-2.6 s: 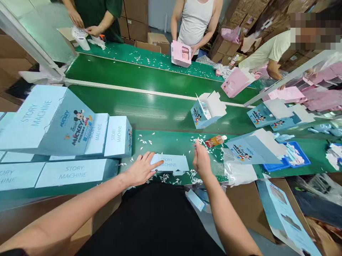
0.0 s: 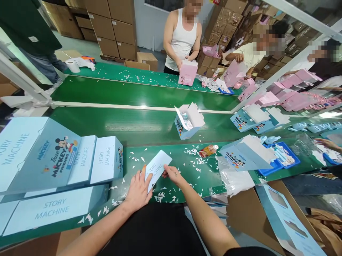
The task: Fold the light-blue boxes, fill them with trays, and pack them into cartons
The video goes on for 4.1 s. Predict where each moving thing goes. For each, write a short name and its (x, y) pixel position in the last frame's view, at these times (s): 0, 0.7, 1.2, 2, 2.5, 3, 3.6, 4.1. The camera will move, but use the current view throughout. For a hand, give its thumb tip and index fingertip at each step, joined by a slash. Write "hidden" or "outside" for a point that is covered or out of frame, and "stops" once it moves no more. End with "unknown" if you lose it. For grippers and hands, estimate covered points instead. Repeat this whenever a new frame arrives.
light-blue Story Machine box: (157, 169) (157, 167) (155, 167) (153, 165) (120, 162) (63, 156) stops
light-blue Story Machine box: (188, 122) (188, 122) (188, 122) (188, 122) (174, 116) (170, 131) (159, 192) (156, 194)
left hand: (151, 189)/(152, 174) (151, 188)/(153, 172) (150, 186)/(151, 171) (145, 183)/(148, 167) unknown
right hand: (165, 164)/(164, 175) (161, 163)/(165, 173) (150, 181)/(153, 193) (153, 169)/(156, 175) (172, 130)/(177, 124) (181, 149)/(178, 142) (180, 203)/(184, 183) (173, 202)/(172, 200)

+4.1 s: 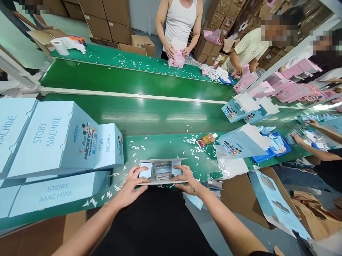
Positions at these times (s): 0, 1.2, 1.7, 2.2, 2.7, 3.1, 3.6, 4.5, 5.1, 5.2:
left hand: (146, 184)/(149, 184) (149, 187)/(152, 168) (152, 178)/(156, 167) (150, 175)/(154, 166) (151, 176)/(155, 165) (149, 179)/(158, 171) (148, 181)/(157, 172) (144, 182)/(160, 175) stops
right hand: (174, 184)/(172, 182) (173, 182)/(170, 170) (168, 180)/(163, 174) (152, 177)/(150, 176) (178, 151)/(173, 145) (177, 178)/(172, 168) (177, 180)/(170, 175) (179, 180)/(167, 175) (178, 182)/(168, 174) (179, 177)/(168, 170)

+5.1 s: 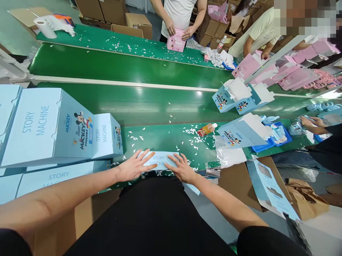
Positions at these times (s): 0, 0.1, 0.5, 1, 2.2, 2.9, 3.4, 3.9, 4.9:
light-blue Story Machine box: (161, 161) (161, 160) (159, 154) (156, 150) (151, 146) (150, 149) stops
left hand: (140, 172)/(158, 166) (140, 171)/(158, 165) (146, 172)/(159, 163) (151, 168)/(157, 156) (152, 166)/(152, 153) (150, 171)/(150, 155) stops
right hand: (175, 172)/(165, 165) (176, 167)/(165, 161) (175, 157)/(165, 152) (167, 147)/(164, 156) (153, 148)/(154, 142) (151, 160)/(154, 170) (149, 161)/(156, 170) (152, 162)/(154, 170) (153, 163)/(155, 171)

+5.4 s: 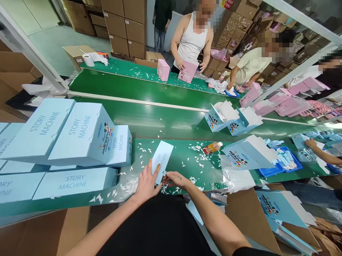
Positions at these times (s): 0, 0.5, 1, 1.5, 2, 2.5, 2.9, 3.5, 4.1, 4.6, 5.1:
light-blue Story Machine box: (161, 161) (163, 159) (163, 159) (163, 159) (163, 158) (163, 159) (162, 159) (159, 158) (121, 129) (118, 127) (114, 126)
light-blue Story Machine box: (220, 117) (220, 117) (220, 117) (220, 117) (220, 117) (220, 117) (220, 117) (220, 117) (220, 117) (207, 110) (191, 119)
left hand: (159, 182)/(160, 166) (163, 179)/(161, 164) (166, 180)/(162, 164) (165, 178)/(163, 164) (164, 179)/(163, 163) (164, 178)/(162, 163) (162, 179)/(161, 164) (161, 178)/(158, 161) (127, 150)/(124, 133) unknown
right hand: (166, 171)/(164, 180) (163, 171)/(164, 178) (165, 171)/(164, 177) (164, 171)/(163, 177) (164, 172)/(163, 178) (164, 171)/(164, 178) (164, 180)/(163, 181) (160, 175)/(156, 163) (181, 152)/(179, 150) (203, 117)/(205, 113) (200, 127)/(196, 126)

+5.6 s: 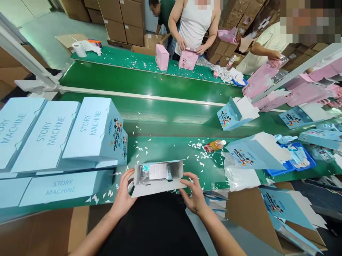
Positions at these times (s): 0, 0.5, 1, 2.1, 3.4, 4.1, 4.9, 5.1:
light-blue Story Machine box: (158, 176) (159, 177) (158, 177) (160, 175) (151, 176) (150, 172) (150, 178) (151, 177)
left hand: (140, 186)/(135, 171) (141, 190)/(148, 177) (133, 194)/(150, 180) (160, 176)/(168, 164) (124, 206)/(130, 190) (133, 177)/(134, 178) (136, 194)/(143, 188) (139, 192)/(145, 186)
right hand: (182, 188)/(179, 178) (178, 192)/(168, 175) (178, 196)/(168, 186) (171, 180)/(173, 176) (180, 181)/(165, 168) (163, 172)/(167, 165) (166, 190)/(165, 186) (167, 183)/(166, 182)

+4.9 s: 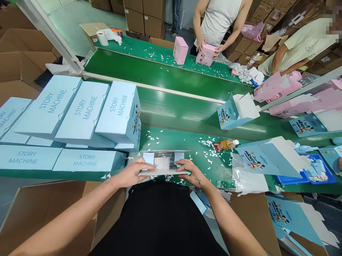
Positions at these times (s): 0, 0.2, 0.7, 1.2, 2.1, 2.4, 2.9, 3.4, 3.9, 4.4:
light-blue Story Machine box: (163, 163) (163, 162) (163, 159) (164, 163) (165, 160) (167, 160) (167, 160) (167, 160) (166, 161) (165, 155)
left hand: (150, 174)/(156, 170) (153, 173)/(157, 169) (146, 159)/(144, 151) (153, 174)/(153, 158) (153, 166)/(156, 153) (155, 168)/(159, 155) (153, 170)/(163, 161) (152, 170)/(164, 163) (148, 172)/(165, 167) (155, 172)/(166, 162)
right hand: (178, 175)/(177, 172) (179, 169)/(177, 169) (181, 157)/(184, 148) (176, 171)/(173, 159) unknown

